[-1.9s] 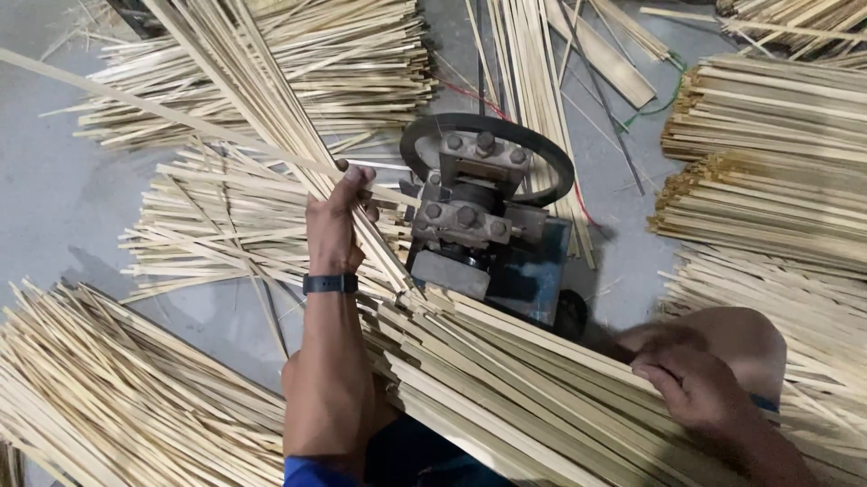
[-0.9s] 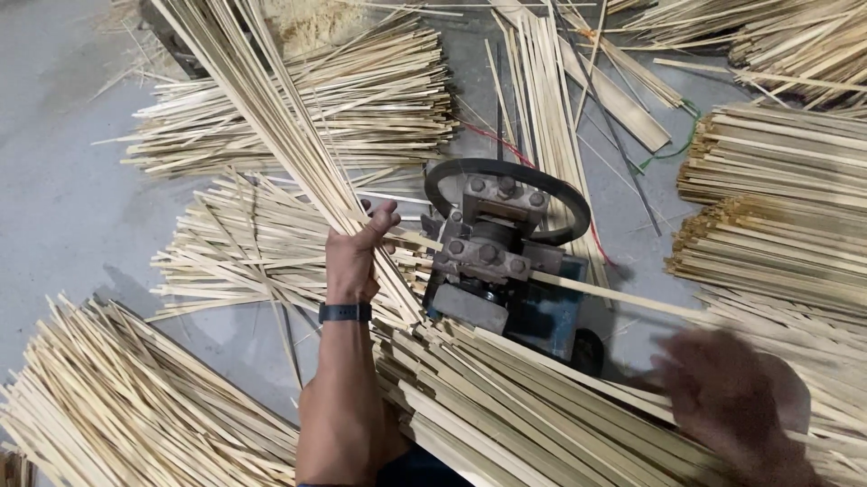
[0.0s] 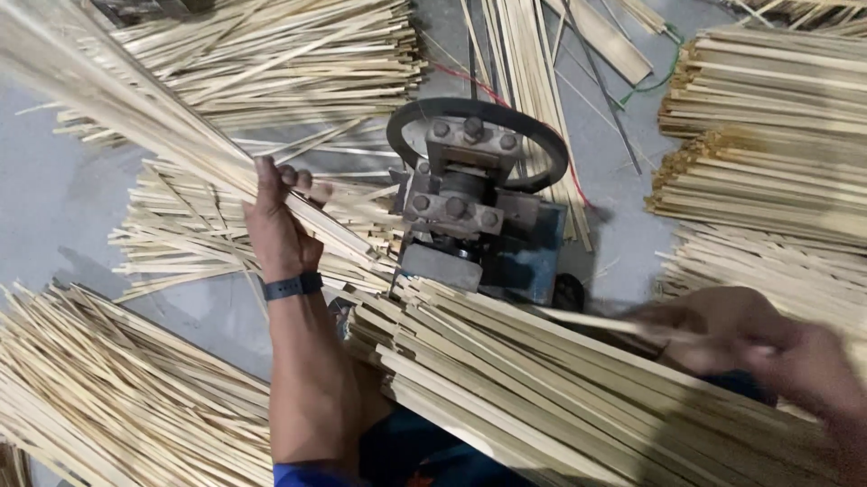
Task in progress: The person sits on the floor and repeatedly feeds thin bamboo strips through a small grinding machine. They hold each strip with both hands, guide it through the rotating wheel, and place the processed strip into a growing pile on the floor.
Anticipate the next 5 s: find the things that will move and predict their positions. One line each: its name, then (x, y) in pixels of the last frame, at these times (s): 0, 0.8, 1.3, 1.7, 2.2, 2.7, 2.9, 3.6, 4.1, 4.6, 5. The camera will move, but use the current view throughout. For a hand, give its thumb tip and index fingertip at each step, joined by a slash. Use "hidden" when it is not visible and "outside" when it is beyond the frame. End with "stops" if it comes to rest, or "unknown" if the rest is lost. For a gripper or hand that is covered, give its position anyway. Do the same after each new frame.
bundle of thin bamboo strips: (183, 142) (253, 119) (225, 122) (174, 152) (230, 102) (204, 127) (224, 123) (237, 130) (181, 148) (244, 141) (222, 164)
thin bamboo strip: (718, 341) (441, 203) (159, 145) hidden hidden hidden hidden hidden hidden hidden hidden
thin bamboo strip: hidden (627, 356) (700, 276) (549, 230) (147, 117) hidden hidden hidden hidden hidden hidden
thin bamboo strip: hidden hidden hidden hidden hidden (717, 283) (651, 256) (170, 131) hidden hidden hidden
thin bamboo strip: hidden hidden hidden hidden hidden hidden hidden (723, 312) (625, 246) (342, 177) hidden
left hand: (256, 158)/(274, 165) (332, 155)/(338, 155) (274, 156)/(293, 157) (264, 161)/(273, 161) (323, 161)/(323, 157) (279, 152)/(292, 165) (313, 158)/(297, 155) (300, 154)/(308, 161) (256, 158)/(249, 154) (315, 157)/(320, 155) (250, 153)/(266, 161)
right hand: (690, 337)/(692, 325) (638, 373)/(634, 341) (709, 286)/(704, 273) (624, 288)/(625, 283) (642, 365)/(638, 353) (725, 313)/(722, 284) (645, 298)/(648, 265) (737, 326)/(732, 312) (615, 271)/(613, 245) (628, 354)/(627, 346) (752, 280)/(755, 263)

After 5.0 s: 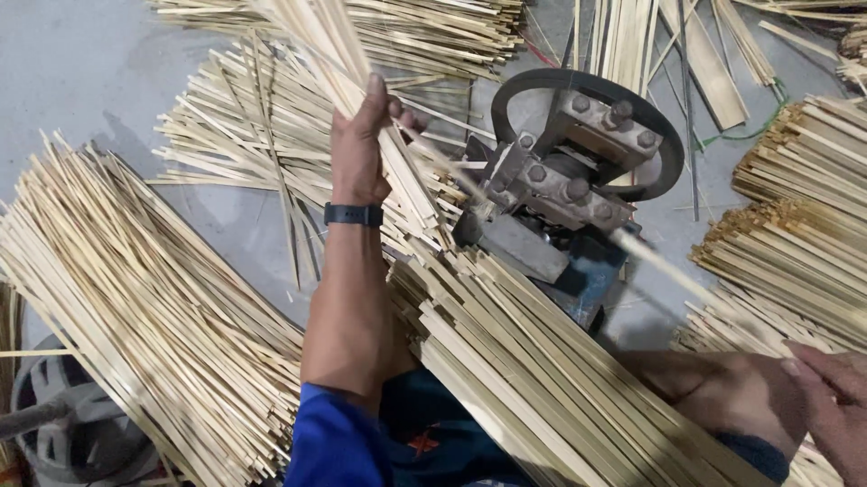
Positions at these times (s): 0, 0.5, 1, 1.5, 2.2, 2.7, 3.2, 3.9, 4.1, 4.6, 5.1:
bundle of thin bamboo strips: (345, 81) (355, 55) (378, 6) (517, 98) hidden hidden hidden hidden hidden hidden hidden
thin bamboo strip: (765, 338) (611, 243) outside hidden hidden hidden hidden hidden hidden hidden hidden
left hand: (377, 79)/(386, 93) (433, 119)/(426, 106) (456, 118)/(440, 105) (547, 132)/(534, 150) (494, 230)/(488, 203) (380, 135)/(387, 146) (377, 150)/(397, 153) (248, 237)/(251, 249) (132, 277)/(147, 280) (183, 359)/(194, 347) (341, 239)/(340, 231)
right hand: (789, 362)/(796, 347) (728, 358)/(751, 341) (697, 388)/(688, 370) (765, 367)/outside outside (674, 260)/(671, 256) (629, 347)/(625, 344) (610, 373)/(588, 355) (601, 340)/(591, 345) (593, 342)/(585, 333) (658, 368)/(653, 364)

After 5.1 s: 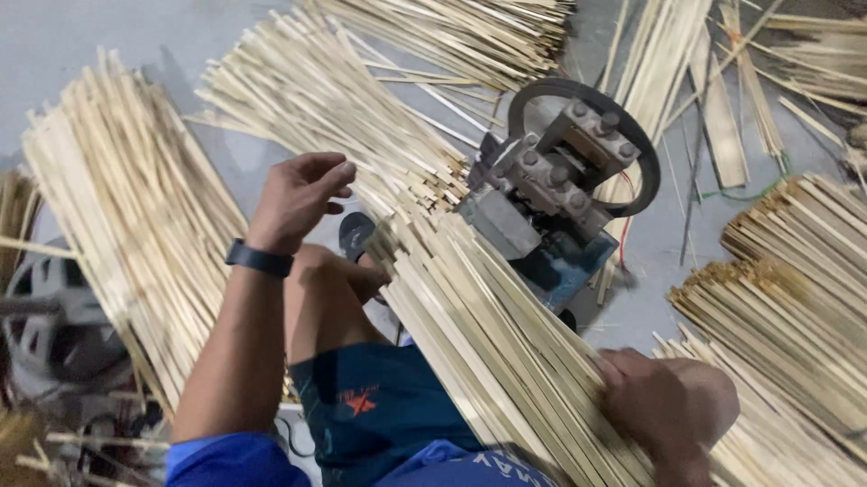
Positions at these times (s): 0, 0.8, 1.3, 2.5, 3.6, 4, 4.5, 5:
bundle of thin bamboo strips: hidden hidden hidden outside (448, 7) (437, 5) (425, 12) (442, 35)
thin bamboo strip: hidden (632, 289) (477, 127) hidden hidden hidden hidden hidden
thin bamboo strip: hidden hidden hidden hidden (614, 282) outside hidden hidden
thin bamboo strip: hidden hidden hidden hidden hidden hidden (676, 336) (513, 170)
left hand: (347, 164)/(347, 162) (470, 98)/(466, 94) (468, 93)/(482, 84) (468, 91)/(486, 104) (467, 110)/(479, 131) (462, 103)/(475, 120) (440, 73)/(457, 96) (463, 91)/(476, 112)
right hand: (611, 363)/(608, 361) (665, 361)/(679, 338) (648, 405)/(646, 397) (608, 432)/(607, 418) (737, 418)/(730, 402) (734, 435)/(733, 427) (660, 331)/(662, 327) (603, 399)/(602, 394)

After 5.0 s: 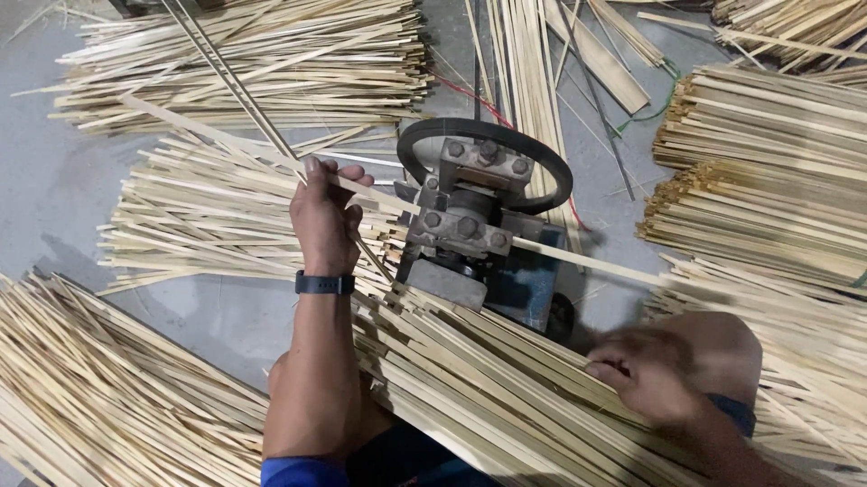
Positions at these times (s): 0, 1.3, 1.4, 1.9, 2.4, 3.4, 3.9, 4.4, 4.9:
bundle of thin bamboo strips: (257, 119) (193, 108) (219, 105) (222, 106) (231, 121) (183, 131) (241, 113) (250, 122) (230, 93)
thin bamboo strip: hidden (426, 231) (355, 206) (164, 128) hidden hidden hidden hidden hidden
thin bamboo strip: hidden (586, 368) (591, 374) (692, 320) (556, 261) hidden hidden hidden hidden
thin bamboo strip: hidden hidden hidden hidden hidden (576, 271) (298, 180) (134, 103) (176, 80)
left hand: (309, 158)/(335, 168) (288, 171)/(311, 189) (303, 170)/(325, 186) (267, 154)/(298, 163) (297, 148)/(308, 166) (260, 153)/(277, 160) (304, 159)/(325, 171) (290, 141)/(316, 161) (266, 118)/(298, 142)
right hand: (591, 363)/(590, 356) (595, 372)/(595, 359) (592, 377)/(592, 368) (724, 333)/(730, 340) (595, 338)/(597, 313) (573, 304)/(574, 279) (627, 303)/(622, 295) (725, 314)/(727, 299) (647, 320)/(644, 308)

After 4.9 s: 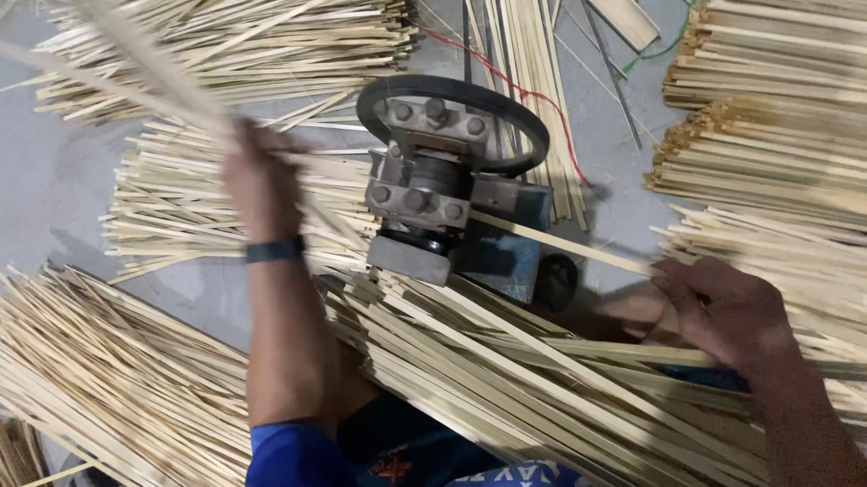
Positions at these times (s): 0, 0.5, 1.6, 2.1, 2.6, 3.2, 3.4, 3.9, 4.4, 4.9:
bundle of thin bamboo strips: (183, 95) (196, 139) (149, 163) (245, 136) (229, 131) (216, 145) (239, 139) (169, 152) (237, 140) (203, 140)
thin bamboo strip: (657, 272) (534, 216) hidden hidden hidden hidden hidden hidden hidden hidden
thin bamboo strip: hidden hidden (662, 256) (540, 215) (165, 135) hidden hidden hidden hidden hidden
thin bamboo strip: hidden hidden hidden hidden (692, 259) (395, 187) (298, 163) hidden hidden hidden
thin bamboo strip: hidden hidden hidden hidden hidden (606, 326) (627, 309) (617, 235) (307, 165) (157, 136)
thin bamboo strip: hidden hidden hidden hidden hidden hidden hidden hidden (606, 317) (669, 248)
left hand: (226, 115)/(267, 136) (253, 149)/(261, 163) (180, 154)/(219, 155) (281, 138)/(300, 154) (261, 136)/(287, 146) (245, 138)/(272, 152) (267, 136)/(293, 155) (198, 148)/(233, 155) (260, 131)/(279, 147) (229, 133)/(254, 138)
right hand: (668, 284)/(666, 270) (588, 285)/(594, 248) (667, 260)/(665, 249) (602, 341)/(590, 303) (711, 284)/(715, 269) (606, 335)/(603, 314) (634, 313)/(620, 292) (596, 250)/(592, 222) (605, 323)/(598, 315) (660, 246)/(658, 243)

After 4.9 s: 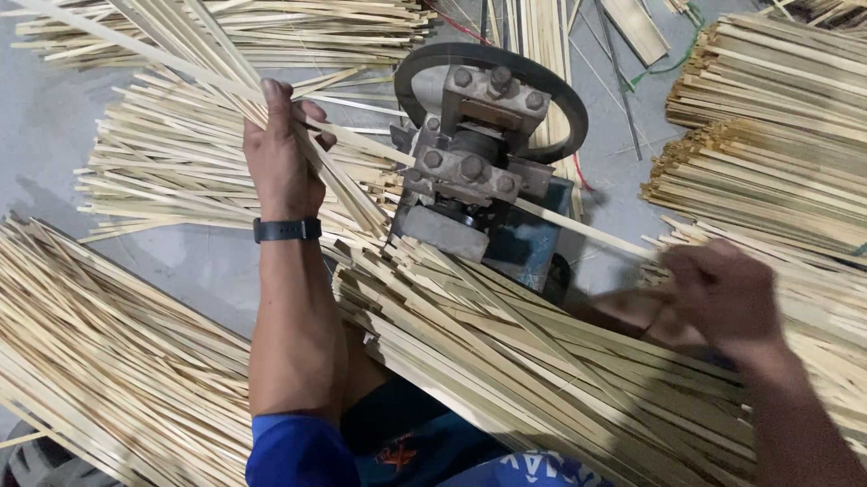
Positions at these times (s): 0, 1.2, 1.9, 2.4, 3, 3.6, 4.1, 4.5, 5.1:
bundle of thin bamboo strips: (237, 84) (171, 103) (287, 92) (202, 99) (278, 90) (216, 88) (285, 94) (230, 89) (250, 100)
thin bamboo strip: hidden (686, 270) (306, 104) hidden hidden hidden hidden hidden hidden
thin bamboo strip: hidden hidden (682, 316) (626, 235) (207, 77) hidden hidden hidden hidden
thin bamboo strip: hidden hidden hidden hidden (695, 291) (459, 174) (228, 76) hidden hidden
thin bamboo strip: hidden hidden hidden hidden hidden hidden (618, 350) (650, 327) (685, 272)
left hand: (268, 81)/(289, 94) (207, 95)/(236, 122) (322, 90)/(324, 99) (236, 87)/(256, 117) (312, 89)/(311, 95) (261, 84)/(264, 95) (321, 89)/(318, 97) (269, 84)/(282, 95) (303, 103)/(294, 103)
right hand: (669, 260)/(666, 258) (682, 280)/(682, 270) (691, 328)/(676, 322) (603, 263)/(609, 239) (685, 314)/(683, 288) (599, 334)/(598, 317) (612, 360)/(609, 347) (654, 328)/(645, 316) (674, 271)/(675, 273)

